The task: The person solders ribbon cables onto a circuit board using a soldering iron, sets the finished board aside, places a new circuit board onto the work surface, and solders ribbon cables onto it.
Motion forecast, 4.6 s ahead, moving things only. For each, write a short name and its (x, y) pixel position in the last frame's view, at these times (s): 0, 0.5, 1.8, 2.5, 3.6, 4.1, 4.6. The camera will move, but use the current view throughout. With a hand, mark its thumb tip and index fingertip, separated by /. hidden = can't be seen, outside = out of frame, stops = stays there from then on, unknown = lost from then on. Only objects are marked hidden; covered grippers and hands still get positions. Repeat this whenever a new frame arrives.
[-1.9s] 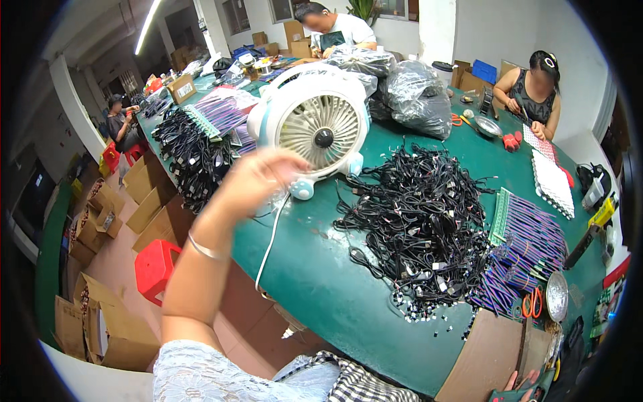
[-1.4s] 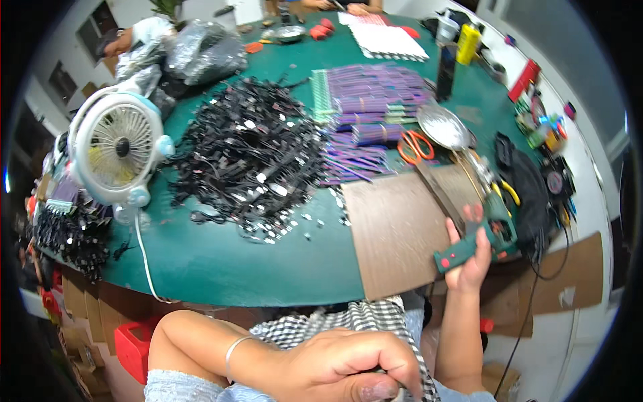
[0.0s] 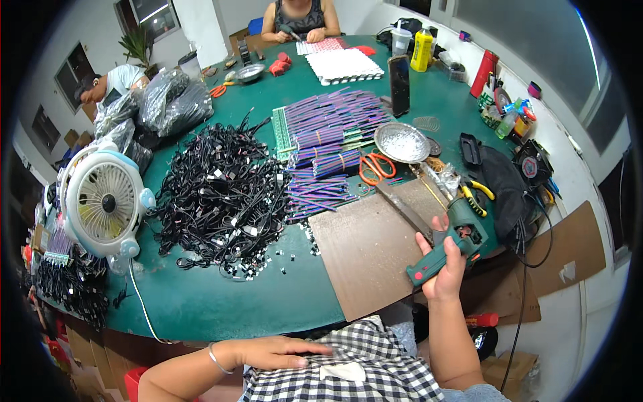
green soldering gun: (462, 221) (464, 231) (464, 256) (440, 263) (459, 245) (453, 245) (442, 273)
green circuit board with ribbon cables: (327, 117) (327, 117) (328, 122) (297, 75) (369, 256) stops
long rusty metal file: (406, 210) (406, 210) (406, 210) (406, 210) (421, 203) (408, 205) (408, 205)
left hand: (308, 367)/(331, 351) (252, 199)/(251, 184) (289, 129)/(271, 126) (241, 81)/(244, 70) (299, 281)/(273, 233) (271, 401)/(281, 396) (193, 337)/(213, 378)
right hand: (449, 239)/(456, 216) (453, 244)/(455, 221) (453, 269)/(474, 256) (445, 269)/(462, 254) (457, 264)/(474, 239) (431, 272)/(432, 252) (419, 299)/(423, 277)

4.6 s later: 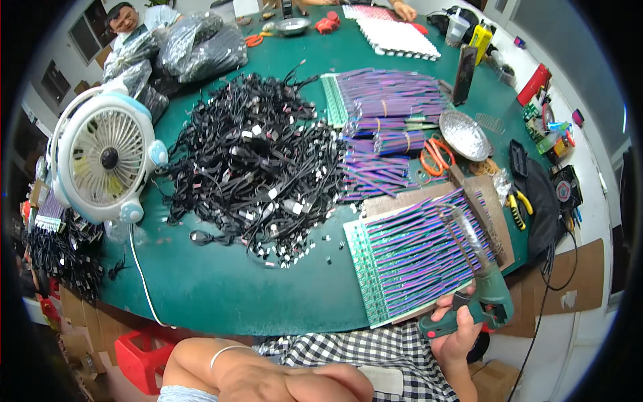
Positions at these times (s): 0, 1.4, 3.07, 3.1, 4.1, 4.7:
green soldering gun: (488, 283) (455, 310) (470, 303) (471, 302) (404, 300) (398, 303)
small black electronic component: hidden hidden (312, 224) (315, 229) (382, 337) (377, 342)
left hand: outside (293, 190)/(305, 180) (295, 234)/(303, 226) (296, 235)/(303, 227) (368, 340)/(380, 341) (362, 344)/(372, 338)
right hand: (463, 307)/(466, 284) (427, 330)/(435, 306) (438, 330)/(445, 298) (439, 329)/(446, 297) (378, 335)/(378, 323) (371, 341)/(369, 330)

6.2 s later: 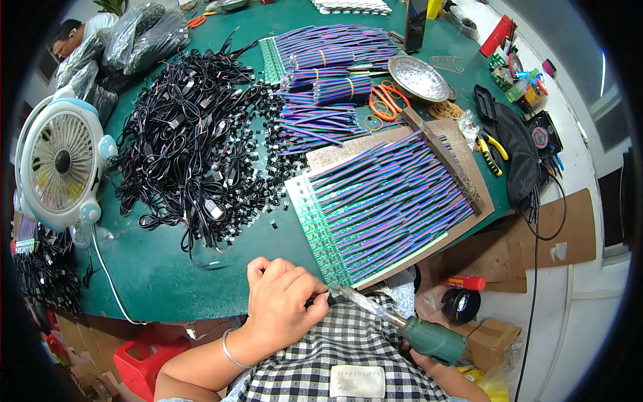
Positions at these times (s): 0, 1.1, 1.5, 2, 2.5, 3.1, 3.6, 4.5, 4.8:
green soldering gun: (422, 335) (423, 337) (452, 307) (442, 311) (436, 324) (419, 334) (411, 330) (416, 338) (428, 331)
small black electronic component: hidden hidden hidden (279, 226) (311, 279) (326, 285) stops
left hand: (316, 296)/(314, 295) (318, 293)/(315, 293) (320, 298)/(318, 291) (275, 231)/(270, 225) (297, 279)/(301, 272) (309, 297)/(319, 287) (310, 297)/(320, 287) (312, 298)/(321, 287) (316, 296)/(322, 286)
right hand: (400, 351)/(407, 338) (403, 356)/(409, 336) (439, 326)/(428, 299) (425, 331)/(415, 301) (421, 340)/(412, 312) (398, 352)/(401, 331) (392, 346)/(396, 332) (393, 358)/(404, 330) (400, 345)/(407, 325)

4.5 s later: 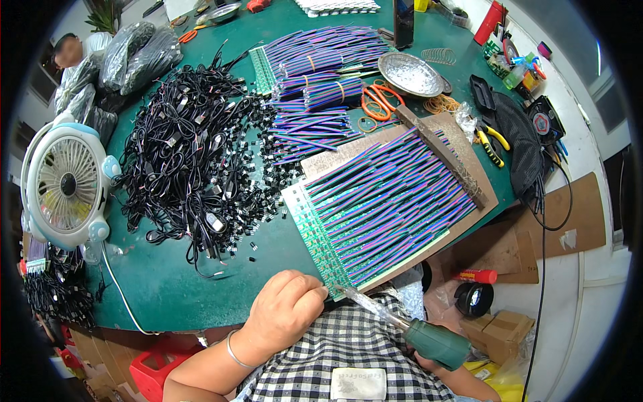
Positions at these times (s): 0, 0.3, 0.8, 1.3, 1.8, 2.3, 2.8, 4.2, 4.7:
green soldering gun: (424, 338) (436, 330) (431, 325) (459, 295) (380, 274) (389, 274) (427, 327) (420, 330) (420, 329)
small black electronic component: hidden hidden (254, 257) (331, 303) (358, 318) (348, 313) (322, 286) stops
left hand: (315, 303)/(322, 292) (319, 301)/(324, 291) (248, 266)/(250, 257) (318, 297)/(316, 291) (353, 321)/(345, 312) (331, 310)/(333, 305) (311, 286)/(310, 285) stops
right hand: (401, 358)/(412, 329) (408, 345)/(414, 324) (411, 341)/(412, 321) (442, 324)/(413, 298) (352, 314)/(349, 304) (361, 312)/(352, 302) (407, 347)/(410, 325) stops

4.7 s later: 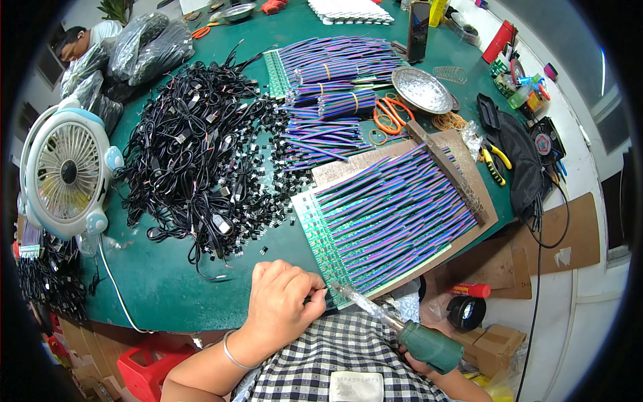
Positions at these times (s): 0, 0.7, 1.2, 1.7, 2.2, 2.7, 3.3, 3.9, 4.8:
green soldering gun: (417, 339) (451, 319) (480, 119) (477, 274) (450, 313) (421, 333) (409, 331) (409, 334) (425, 327)
small black electronic component: hidden hidden hidden (261, 254) (302, 270) (328, 282) stops
left hand: (318, 293)/(315, 291) (315, 292)/(315, 290) (315, 291)/(314, 291) (256, 264)/(255, 256) (288, 278)/(292, 273) (310, 294)/(320, 284) (311, 297)/(320, 286) unknown
right hand: (400, 355)/(403, 335) (422, 333)/(421, 323) (482, 148)/(486, 144) (454, 300)/(453, 271) (436, 338)/(430, 308) (397, 351)/(403, 326) (392, 347)/(397, 328) (390, 349)/(397, 326) (407, 328)/(400, 322)

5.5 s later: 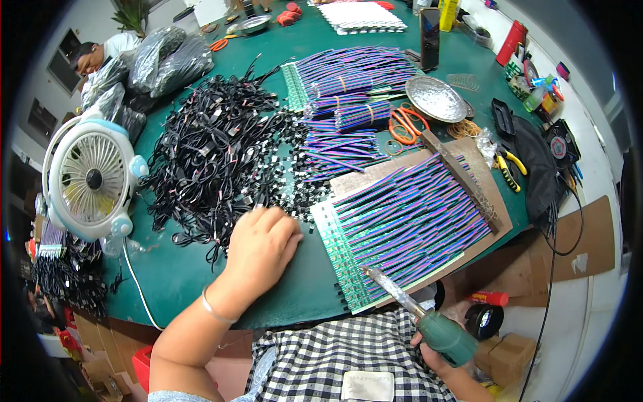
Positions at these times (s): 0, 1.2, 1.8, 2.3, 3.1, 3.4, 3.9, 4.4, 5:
green soldering gun: (437, 330) (417, 333) (424, 339) (431, 330) (428, 326) (426, 328) (420, 326) (414, 326) (412, 328)
small black electronic component: (301, 232) (337, 281) (338, 283) (336, 284) (336, 284) hidden hidden hidden hidden
left hand: (296, 238)/(293, 235) (324, 291)/(332, 283) (324, 292)/(333, 282) (325, 290)/(332, 281) (317, 266)/(321, 261) (319, 279)/(329, 271) stops
right hand: (416, 340)/(421, 322) (396, 356)/(407, 327) (398, 357)/(408, 332) (404, 343)/(413, 323) (402, 341)/(410, 324) (407, 341)/(410, 332) (400, 345)/(407, 318) (396, 344)/(402, 322) (393, 348)/(401, 324)

